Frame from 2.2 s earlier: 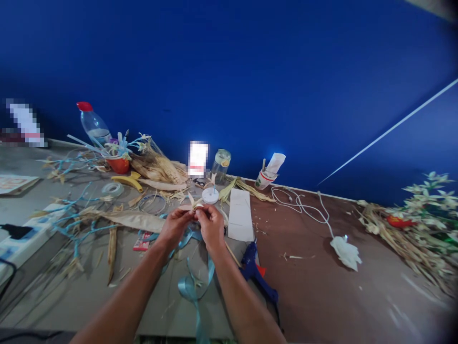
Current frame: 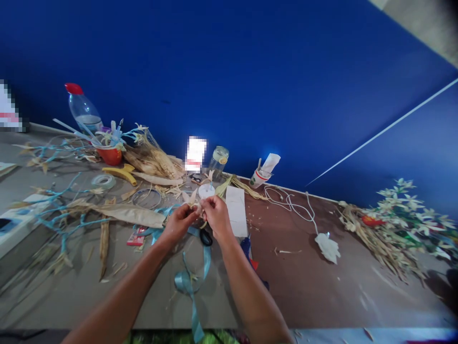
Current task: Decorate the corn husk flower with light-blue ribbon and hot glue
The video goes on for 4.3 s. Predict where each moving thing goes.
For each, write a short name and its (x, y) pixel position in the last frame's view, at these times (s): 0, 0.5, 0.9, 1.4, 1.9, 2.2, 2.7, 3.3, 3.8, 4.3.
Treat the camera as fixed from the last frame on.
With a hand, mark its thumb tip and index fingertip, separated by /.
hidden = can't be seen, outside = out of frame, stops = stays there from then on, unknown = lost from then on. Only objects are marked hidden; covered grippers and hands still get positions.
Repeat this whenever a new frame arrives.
corn husk flower: (195, 204) (191, 202) (195, 203) (192, 203) (195, 204) (198, 206) (177, 192) (190, 199) (190, 201) (197, 206)
left hand: (201, 212)/(197, 214) (196, 210)/(195, 214) (198, 211)/(197, 216) (196, 210)/(192, 219) (198, 212)/(193, 220) (199, 216)/(195, 222) (189, 202)/(183, 209) (199, 209)/(198, 208) (197, 209)/(195, 211) (206, 216)/(203, 219)
right hand: (202, 200)/(203, 204) (202, 204)/(202, 210) (206, 202)/(206, 209) (197, 211)/(199, 215) (199, 213)/(203, 216) (199, 215)/(205, 218) (206, 215)/(209, 217) (201, 216)/(202, 220) (197, 218)/(197, 224) (206, 207)/(206, 212)

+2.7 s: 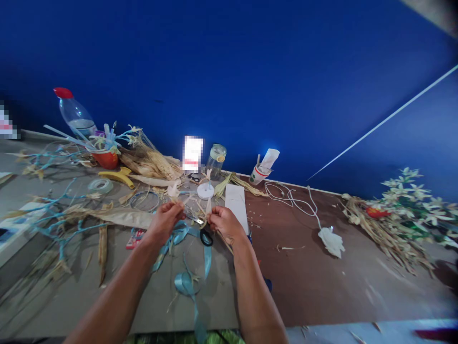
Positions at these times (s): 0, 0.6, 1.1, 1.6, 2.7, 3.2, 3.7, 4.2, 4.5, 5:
corn husk flower: (174, 193) (188, 199) (188, 202) (196, 206) (180, 197) (175, 194) stops
black-handled scissors: (204, 230) (204, 230) (204, 230) (204, 230) (203, 232) (215, 225) (201, 218) (196, 218) stops
left hand: (187, 202)/(182, 210) (197, 210)/(196, 209) (196, 210)/(194, 212) (205, 216)/(203, 220) (193, 207)/(190, 211) stops
right hand: (205, 215)/(208, 217) (200, 216)/(202, 221) (196, 219)/(196, 224) (205, 207)/(205, 212) (210, 233)/(209, 226) (214, 221)/(210, 213) (193, 220)/(196, 210) (188, 227)/(190, 216) (187, 226)/(189, 219) (187, 226)/(188, 221)

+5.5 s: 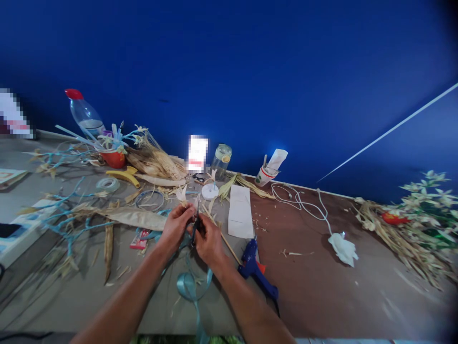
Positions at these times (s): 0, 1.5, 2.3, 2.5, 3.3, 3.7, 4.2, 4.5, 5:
corn husk flower: (182, 195) (176, 198) (178, 198) (178, 197) (179, 199) (179, 198) (190, 202) (198, 207) (205, 213)
black-handled scissors: (197, 220) (193, 222) (194, 222) (194, 222) (194, 224) (194, 224) (212, 214) (218, 213) (229, 214)
left hand: (195, 208)/(194, 208) (191, 204)/(189, 211) (193, 205)/(190, 212) (193, 205)/(189, 213) (194, 206)/(191, 213) (193, 206)/(190, 214) (201, 212)/(198, 217) (207, 217)/(202, 224) (205, 215)/(203, 214)
right hand: (192, 228)/(191, 219) (190, 231)/(189, 221) (191, 230)/(191, 218) (190, 230)/(191, 219) (188, 233)/(191, 220) (192, 231)/(191, 219) (200, 220)/(207, 207) (207, 216)/(215, 205) (220, 212)/(227, 206)

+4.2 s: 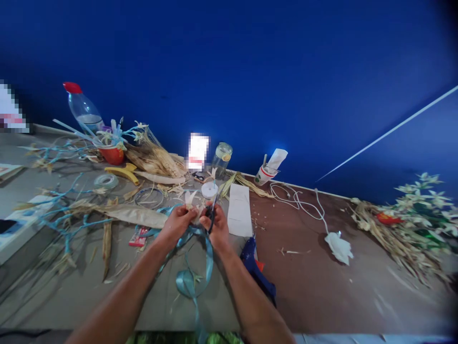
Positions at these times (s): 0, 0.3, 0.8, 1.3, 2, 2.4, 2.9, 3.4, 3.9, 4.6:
corn husk flower: (190, 200) (198, 205) (205, 211) (195, 206) (177, 195) (188, 200) (194, 203) (189, 198) (177, 191) (179, 192)
black-handled scissors: (212, 212) (220, 211) (231, 212) (220, 213) (196, 224) (210, 216) (213, 214) (204, 219) (189, 227) (187, 227)
left hand: (201, 210)/(198, 215) (207, 215)/(201, 222) (205, 212)/(203, 213) (200, 209)/(198, 210) (191, 202)/(187, 208) (202, 210)/(194, 217) (205, 214)/(204, 215) (199, 211)/(198, 212) (188, 203)/(186, 208) (189, 204)/(187, 210)
right hand: (200, 218)/(207, 205) (207, 214)/(214, 204) (219, 210)/(227, 205) (209, 215)/(217, 207) (190, 232)/(199, 215) (204, 218)/(212, 208) (204, 219)/(212, 210) (199, 222)/(205, 212) (188, 236)/(191, 225) (187, 234)/(190, 228)

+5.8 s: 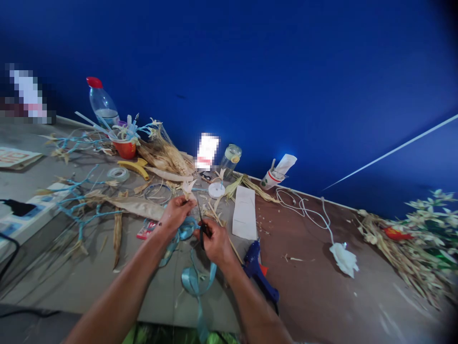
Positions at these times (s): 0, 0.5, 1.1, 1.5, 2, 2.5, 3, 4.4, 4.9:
corn husk flower: (188, 188) (190, 192) (194, 194) (197, 197) (202, 201) (208, 208) (201, 195) (215, 212) (218, 212)
black-handled scissors: (202, 225) (216, 216) (211, 220) (222, 227) stops
left hand: (198, 202)/(192, 207) (202, 202)/(201, 207) (206, 205)/(202, 208) (208, 207)/(203, 213) (207, 211)/(203, 218) (206, 217)/(212, 214) (201, 201)/(208, 201) (212, 211)/(214, 212) (213, 216)/(213, 215)
right hand: (198, 232)/(197, 229) (205, 225)/(215, 208) (208, 226)/(211, 222) (212, 221)/(212, 223) (213, 233)/(214, 231) (209, 210)/(208, 210) (224, 206)/(219, 208) (219, 214)/(219, 213) (218, 213)/(223, 203)

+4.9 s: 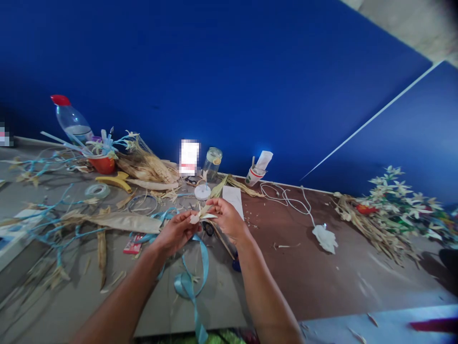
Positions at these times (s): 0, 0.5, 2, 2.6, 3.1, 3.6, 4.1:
corn husk flower: (203, 214) (196, 204) (177, 200) stops
blue hot glue gun: (236, 263) (236, 263) (236, 239) (201, 219) (197, 221) (196, 221) (194, 223)
left hand: (198, 219)/(198, 218) (191, 210)/(188, 213) (176, 202)/(173, 209) stops
right hand: (202, 215)/(207, 205) (210, 207)/(210, 203) (227, 251)/(221, 244) (193, 229)/(196, 227) (190, 230)/(195, 229) (190, 229)/(196, 232) (188, 232)/(194, 234)

